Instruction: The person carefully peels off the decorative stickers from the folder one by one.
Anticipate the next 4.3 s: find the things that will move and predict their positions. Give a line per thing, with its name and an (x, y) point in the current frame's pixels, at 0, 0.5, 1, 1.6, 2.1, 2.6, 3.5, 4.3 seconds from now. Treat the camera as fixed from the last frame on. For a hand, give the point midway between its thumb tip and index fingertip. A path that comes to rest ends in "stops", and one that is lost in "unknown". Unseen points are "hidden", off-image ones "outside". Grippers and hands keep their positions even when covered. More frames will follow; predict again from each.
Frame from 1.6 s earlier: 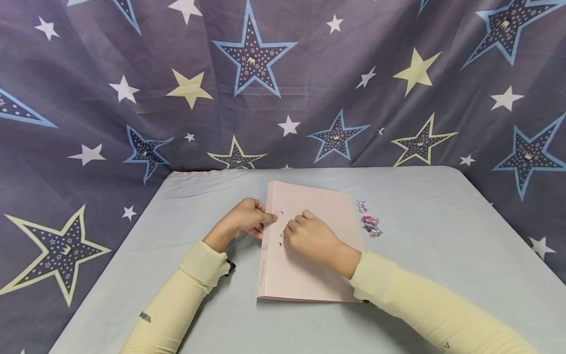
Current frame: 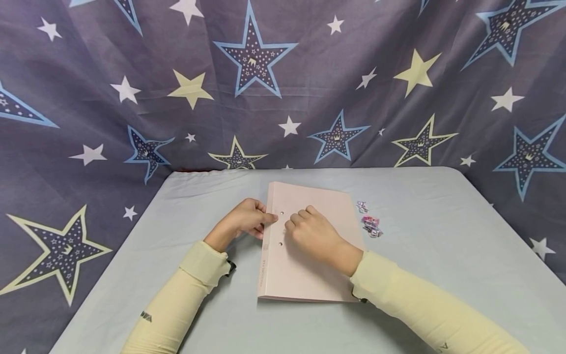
small pale pink sticker: hidden hidden (302, 214) (319, 198) (333, 194) (358, 188) (366, 209) (364, 211)
right hand: (284, 227) (290, 218) (299, 211) (315, 199) (330, 194) (354, 187) (364, 207) (368, 205)

